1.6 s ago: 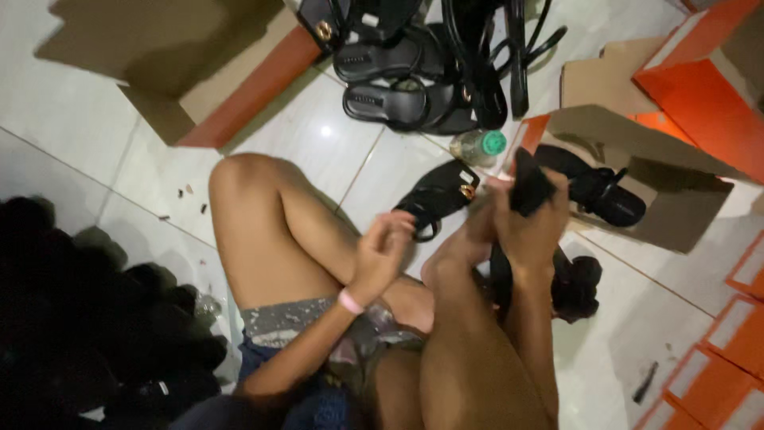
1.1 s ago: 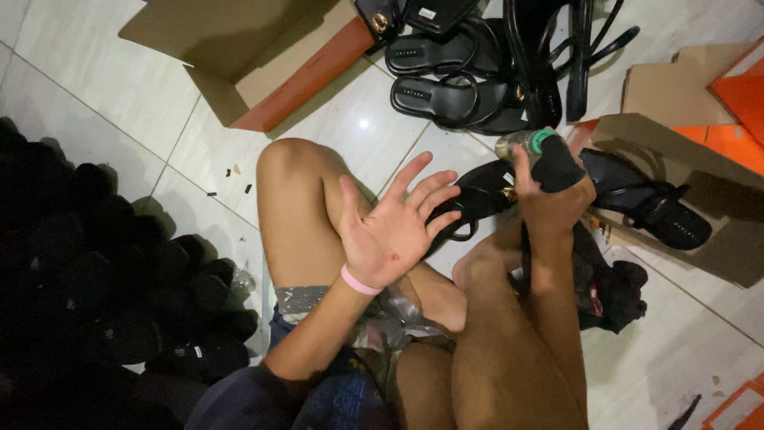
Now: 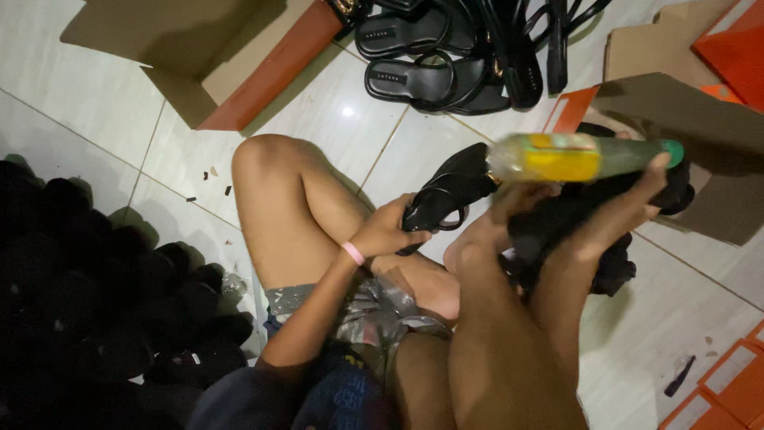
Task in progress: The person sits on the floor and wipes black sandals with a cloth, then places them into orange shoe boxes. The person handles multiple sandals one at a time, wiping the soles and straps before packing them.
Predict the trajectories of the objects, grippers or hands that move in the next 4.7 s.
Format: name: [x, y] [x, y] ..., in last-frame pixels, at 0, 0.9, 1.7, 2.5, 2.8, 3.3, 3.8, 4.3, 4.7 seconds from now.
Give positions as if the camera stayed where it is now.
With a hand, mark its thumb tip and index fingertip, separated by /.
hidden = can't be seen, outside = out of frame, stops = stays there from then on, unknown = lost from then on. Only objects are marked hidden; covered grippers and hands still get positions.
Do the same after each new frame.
small plastic bottle with green cap: [579, 158] [425, 122] stops
black wiping cloth: [573, 233] [554, 244] [575, 250] [589, 259] [587, 262] [744, 350] [763, 374] outside outside
black sandal with gold ornament: [451, 191] [494, 187] [548, 193] [553, 203] [542, 207] [473, 221] [509, 214] stops
black sandal with gold ornament: [657, 185] [657, 185] [657, 185] [657, 185] [657, 185] [657, 185] [725, 213] outside outside
left hand: [429, 238]/[424, 199] [468, 262]/[464, 216] [500, 284]/[501, 215] [499, 293]/[506, 219] [481, 291]/[482, 224] [445, 254]/[443, 208] [671, 212]/[654, 172] outside outside
right hand: [667, 157]/[632, 140] [507, 293]/[517, 276] [529, 303]/[532, 282] [532, 309]/[530, 296] [531, 318]/[534, 308] outside outside [657, 401]/[689, 411] [763, 424]/outside

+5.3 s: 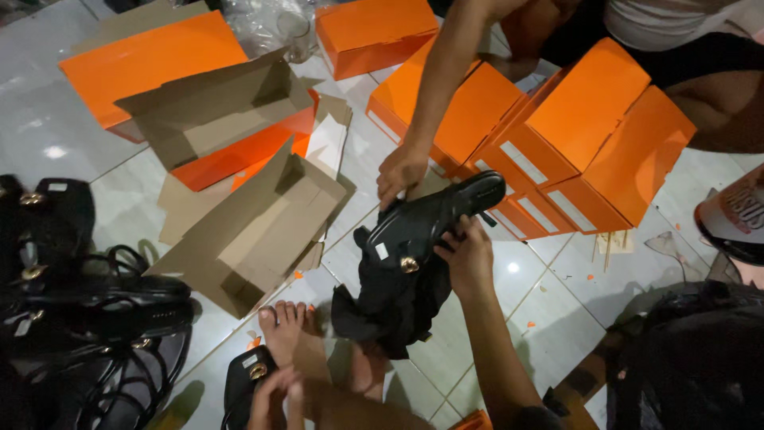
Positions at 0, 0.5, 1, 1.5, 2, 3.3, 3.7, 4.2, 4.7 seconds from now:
black sandal with gold ornament: [247, 385] [247, 385] [247, 385] [239, 415] [219, 419] [256, 382] stops
black sandal with gold ornament: [432, 221] [441, 212] [431, 211] [439, 191] [408, 227] [420, 264] [420, 267] [424, 268] [429, 263]
left hand: [286, 354]/[280, 341] [263, 329]/[282, 318] [280, 413]/[253, 406] outside outside [281, 418]/[237, 413] stops
right hand: [467, 217]/[461, 218] [479, 202]/[469, 212] [470, 202]/[454, 201] [472, 181]/[454, 185] [446, 218]/[423, 202] [444, 255]/[438, 260] [446, 257]/[439, 260] [438, 266]/[434, 256] [452, 256]/[439, 260]

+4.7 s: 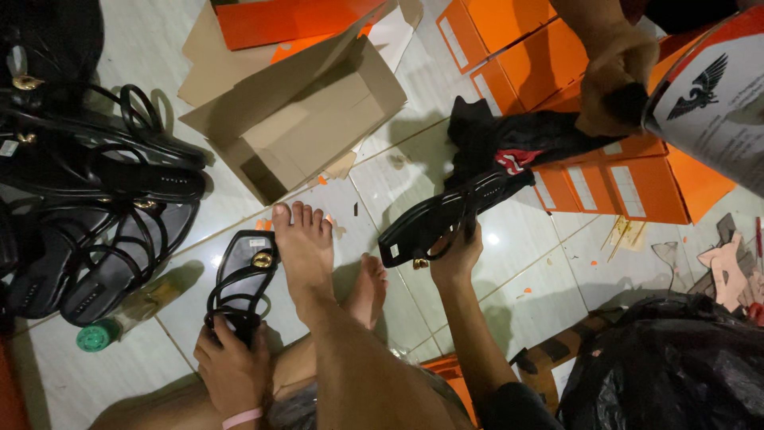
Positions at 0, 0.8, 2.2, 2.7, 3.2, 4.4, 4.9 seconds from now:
black sandal with gold ornament: [241, 287] [243, 287] [231, 302] stops
black sandal with gold ornament: [119, 134] [119, 134] [119, 134] [119, 134] [119, 134] [119, 134] [99, 162]
open orange shoe box: [10, 388] [10, 388] outside outside stops
left hand: [263, 328]/[216, 314] [260, 327]/[215, 314] outside outside outside outside outside
right hand: [472, 218]/[457, 218] [471, 208]/[456, 203] [279, 231]/[279, 217] [287, 224]/[289, 205] unknown

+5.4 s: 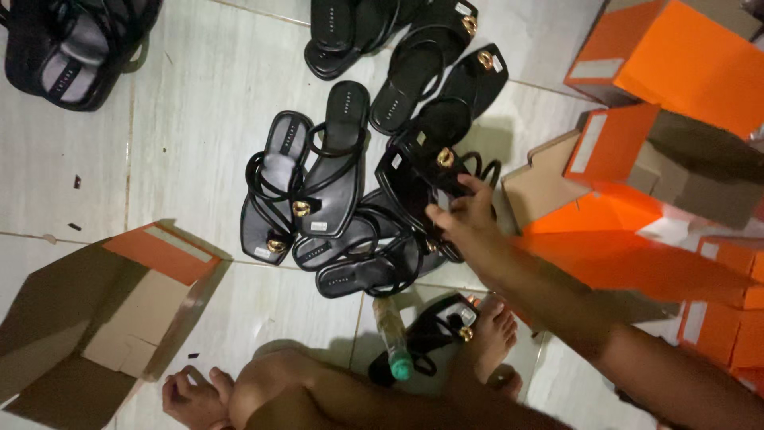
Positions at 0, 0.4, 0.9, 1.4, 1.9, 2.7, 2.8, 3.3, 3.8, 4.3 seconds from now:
black sandal with gold ornament: [439, 167] [441, 155] [553, 214] [613, 370] [557, 356] [543, 350] [546, 355] [536, 358] [536, 382] [544, 379]
left hand: [214, 365]/[187, 371] [214, 363]/[178, 367] [262, 364]/[231, 360] outside outside outside outside outside outside outside
right hand: [430, 210]/[463, 176] [460, 190]/[468, 186] [575, 281]/[592, 248] outside [627, 417]/[607, 408] outside outside outside outside outside/[567, 428]

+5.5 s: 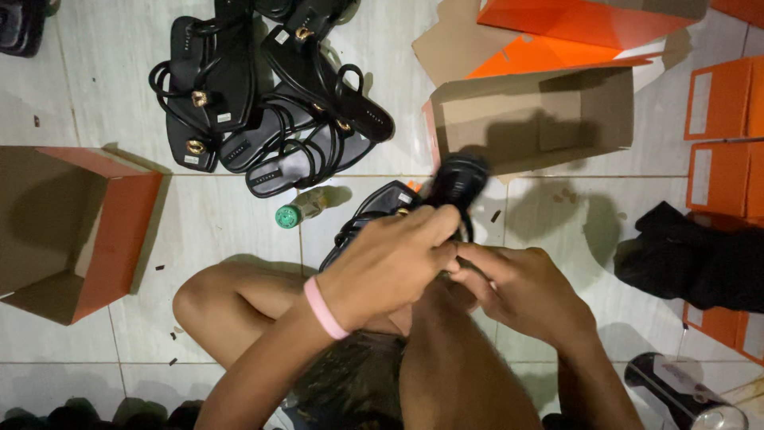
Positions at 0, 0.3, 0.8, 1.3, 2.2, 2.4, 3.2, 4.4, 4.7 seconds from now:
black sandal with gold ornament: [454, 203] [445, 223] [423, 214] [409, 195] [414, 210] [411, 223] [436, 203] [418, 212] [419, 214]
left hand: [448, 255]/[439, 236] [417, 254]/[407, 247] [433, 245]/[421, 222] [416, 212]/[419, 198] [404, 252]/[422, 240] [375, 259]/[405, 252] [398, 262]/[398, 259] [405, 247]/[390, 228] [415, 248]/[414, 236]
right hand: [470, 275]/[460, 250] [503, 263]/[496, 252] [495, 270]/[490, 262] [433, 244]/[433, 220] [441, 260]/[435, 250] [455, 277]/[446, 262] [473, 274]/[462, 257] [484, 276]/[482, 261] [461, 273]/[463, 250]

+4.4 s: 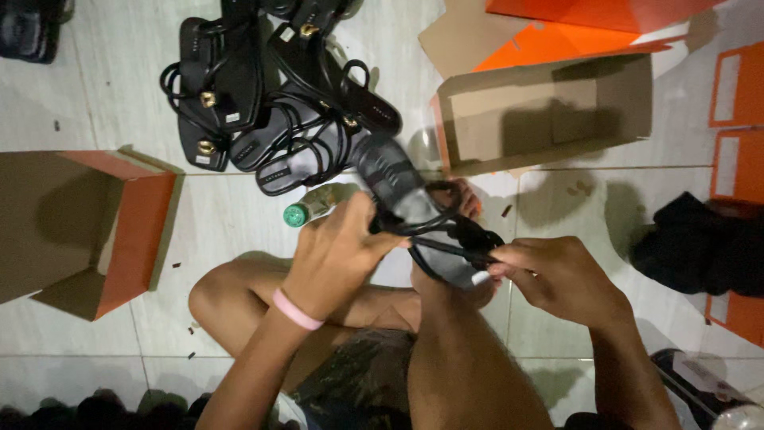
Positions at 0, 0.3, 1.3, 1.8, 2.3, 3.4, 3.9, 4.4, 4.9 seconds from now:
black sandal with gold ornament: [424, 211] [424, 214] [484, 182] [479, 192] [478, 195] [489, 199] [487, 200] [468, 212] [468, 235]
left hand: [410, 248]/[395, 229] [421, 248]/[419, 237] [408, 254]/[411, 207] [406, 251]/[411, 205] [439, 281]/[409, 196] [433, 289]/[413, 197] [422, 247]/[418, 199] [412, 218]/[417, 221] [415, 222]/[419, 244]
right hand: [493, 276]/[490, 260] [469, 273]/[470, 250] [515, 235]/[550, 198] [481, 249]/[495, 189] [482, 252]/[497, 189] [486, 254]/[512, 197] [475, 257]/[498, 204] [468, 227]/[476, 212] [472, 294]/[472, 235]

